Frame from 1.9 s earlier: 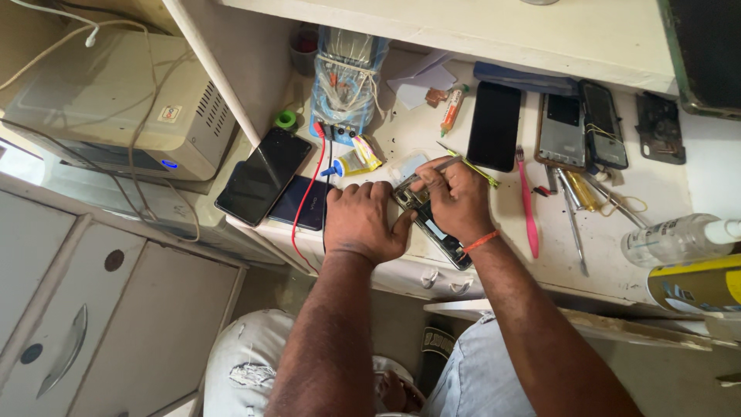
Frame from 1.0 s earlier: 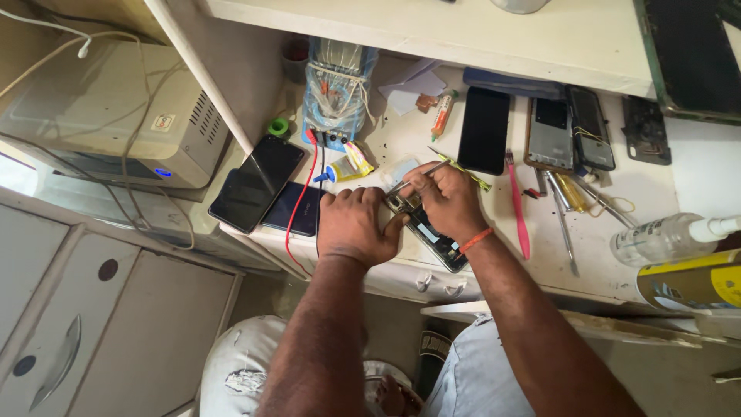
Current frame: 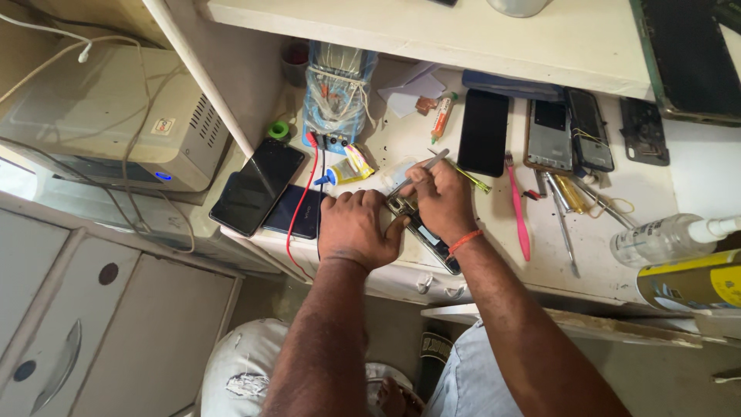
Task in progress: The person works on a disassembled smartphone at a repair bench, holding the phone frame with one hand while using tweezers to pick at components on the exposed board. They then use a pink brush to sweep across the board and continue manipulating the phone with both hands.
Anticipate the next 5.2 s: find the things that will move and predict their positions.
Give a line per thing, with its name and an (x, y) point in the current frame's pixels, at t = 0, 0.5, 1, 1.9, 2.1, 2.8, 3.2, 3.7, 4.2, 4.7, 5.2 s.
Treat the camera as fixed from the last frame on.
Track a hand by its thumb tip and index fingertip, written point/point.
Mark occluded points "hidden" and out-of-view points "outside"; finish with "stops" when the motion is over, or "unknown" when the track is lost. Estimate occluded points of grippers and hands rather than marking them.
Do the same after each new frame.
disassembled smartphone: (424, 232) (430, 225) (433, 224) (425, 219) (426, 219) (427, 220) (427, 219) (429, 218) (431, 218) (431, 220) (431, 214)
metal tweezers: (417, 174) (466, 168) (462, 223) (460, 226) (459, 225) (459, 223) (460, 218) (462, 224) (463, 225) (462, 222) (466, 218)
left hand: (404, 221)/(377, 208) (403, 221)/(379, 205) (403, 218)/(388, 196) (381, 197)/(375, 185) (383, 206)/(387, 194) (382, 200)/(387, 190) (386, 203)/(390, 188) (397, 200)/(395, 182) (393, 204)/(394, 185) (408, 198)/(397, 208) (419, 223)/(406, 214)
right hand: (414, 169)/(411, 171) (450, 175)/(450, 167) (462, 236)/(454, 215) (457, 240)/(447, 214) (457, 239)/(448, 214) (457, 240)/(449, 213) (458, 242)/(451, 213) (458, 242)/(451, 214) (459, 240)/(451, 212) stops

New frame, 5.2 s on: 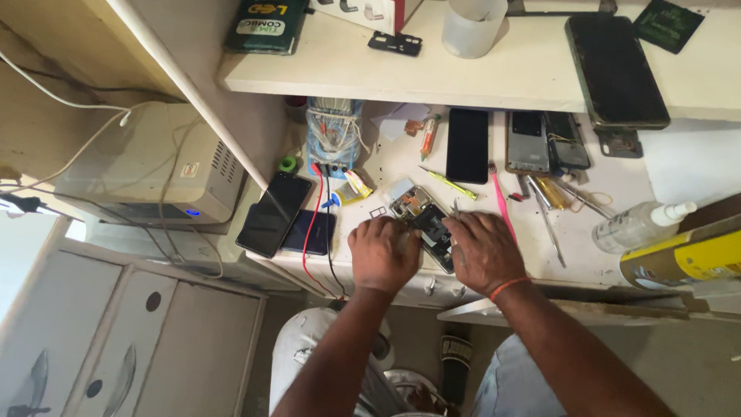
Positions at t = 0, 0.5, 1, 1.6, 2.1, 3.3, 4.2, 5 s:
metal tweezers: (457, 226) (488, 234) (494, 223) (465, 283) (494, 280) (476, 282) (472, 276) (458, 248)
left hand: (417, 234)/(404, 227) (429, 241)/(402, 230) (426, 239)/(403, 226) (430, 240)/(395, 211) (433, 255)/(408, 210) (444, 268)/(418, 218) stops
right hand: (457, 244)/(447, 218) (482, 225)/(477, 201) (497, 218)/(490, 212) (452, 272)/(453, 255) (478, 271)/(477, 259) (465, 275)/(467, 261) (461, 266)/(462, 255) (444, 240)/(448, 233)

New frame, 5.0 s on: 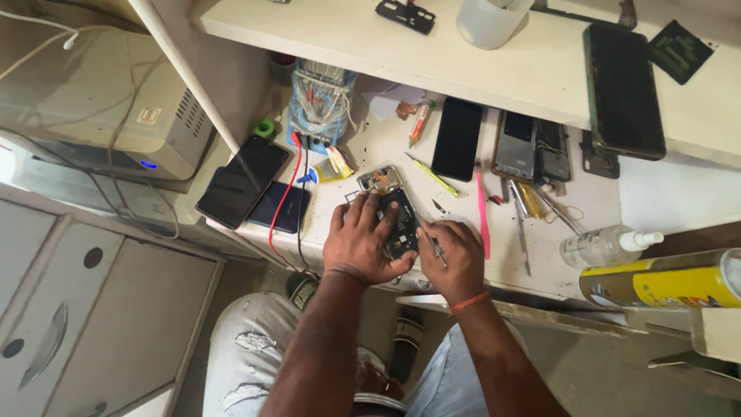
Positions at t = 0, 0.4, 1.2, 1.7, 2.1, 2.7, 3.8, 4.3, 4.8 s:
metal tweezers: (433, 243) (432, 241) (436, 252) (433, 240) (441, 252) (432, 238) (428, 229) (432, 231) (438, 232)
right hand: (420, 234)/(426, 227) (419, 230)/(423, 224) (425, 241)/(429, 233) (419, 230)/(423, 222) (426, 239)/(429, 231) (420, 227)/(423, 220) (415, 219)/(417, 212) (416, 219)/(420, 212) (421, 219)/(426, 213)

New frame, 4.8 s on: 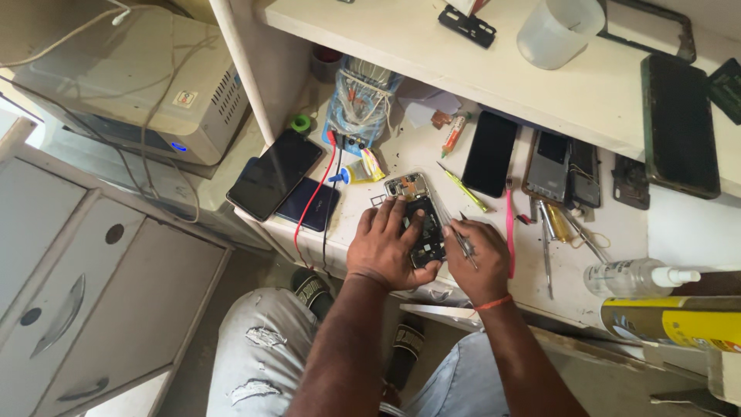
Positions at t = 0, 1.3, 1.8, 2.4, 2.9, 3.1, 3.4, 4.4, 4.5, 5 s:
metal tweezers: (462, 244) (466, 280) (465, 269) (467, 273) (479, 284) (481, 280) (491, 261) (491, 245) (487, 245) (471, 251)
right hand: (446, 229)/(453, 223) (453, 263)/(458, 257) (452, 254)/(456, 248) (453, 259)/(456, 251) (463, 270)/(468, 263) (466, 268)/(470, 261) (471, 259)/(470, 252) (468, 250)/(466, 249) (464, 251)/(462, 250) (450, 258)/(448, 256)

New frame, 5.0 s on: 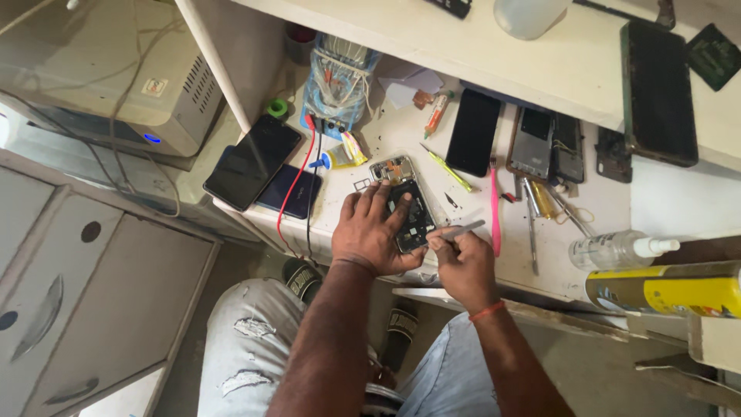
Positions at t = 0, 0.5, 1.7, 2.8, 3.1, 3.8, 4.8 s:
metal tweezers: (456, 232) (448, 252) (445, 262) (423, 277) (423, 270) (419, 273) (417, 262)
left hand: (422, 251)/(407, 194) (424, 257)/(407, 193) (421, 258)/(405, 194) (407, 247)/(406, 191) (405, 258)/(399, 184) (379, 199)/(384, 152) (378, 203)/(371, 156)
right hand: (435, 240)/(433, 238) (425, 255)/(422, 247) (421, 265)/(419, 255) (405, 262)/(404, 255) (409, 260)/(406, 246) (406, 272)/(406, 252) (402, 252)/(403, 233)

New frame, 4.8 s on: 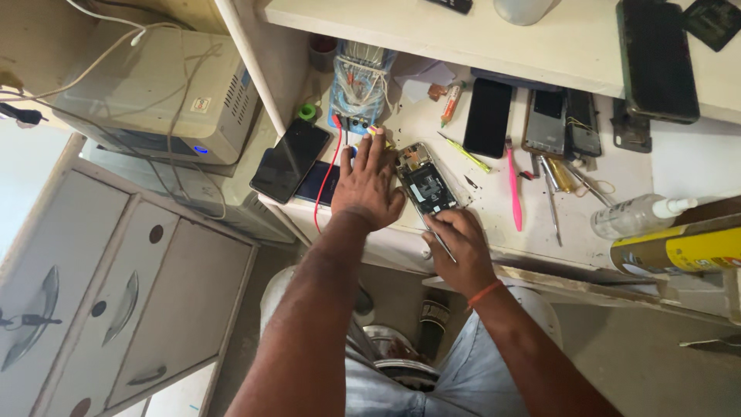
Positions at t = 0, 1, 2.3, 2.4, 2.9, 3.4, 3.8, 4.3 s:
metal tweezers: (441, 243) (443, 235) (465, 240) (467, 243) (447, 238) (467, 248) (456, 243) (437, 223)
left hand: (401, 193)/(391, 150) (400, 194)/(393, 155) (401, 189)/(404, 162) stops
right hand: (426, 235)/(426, 217) (427, 226)/(426, 214) (448, 234)/(445, 226) (450, 238)/(447, 228) (432, 230)/(431, 217) (449, 239)/(446, 230) (439, 234)/(437, 223) (422, 214)/(421, 204)

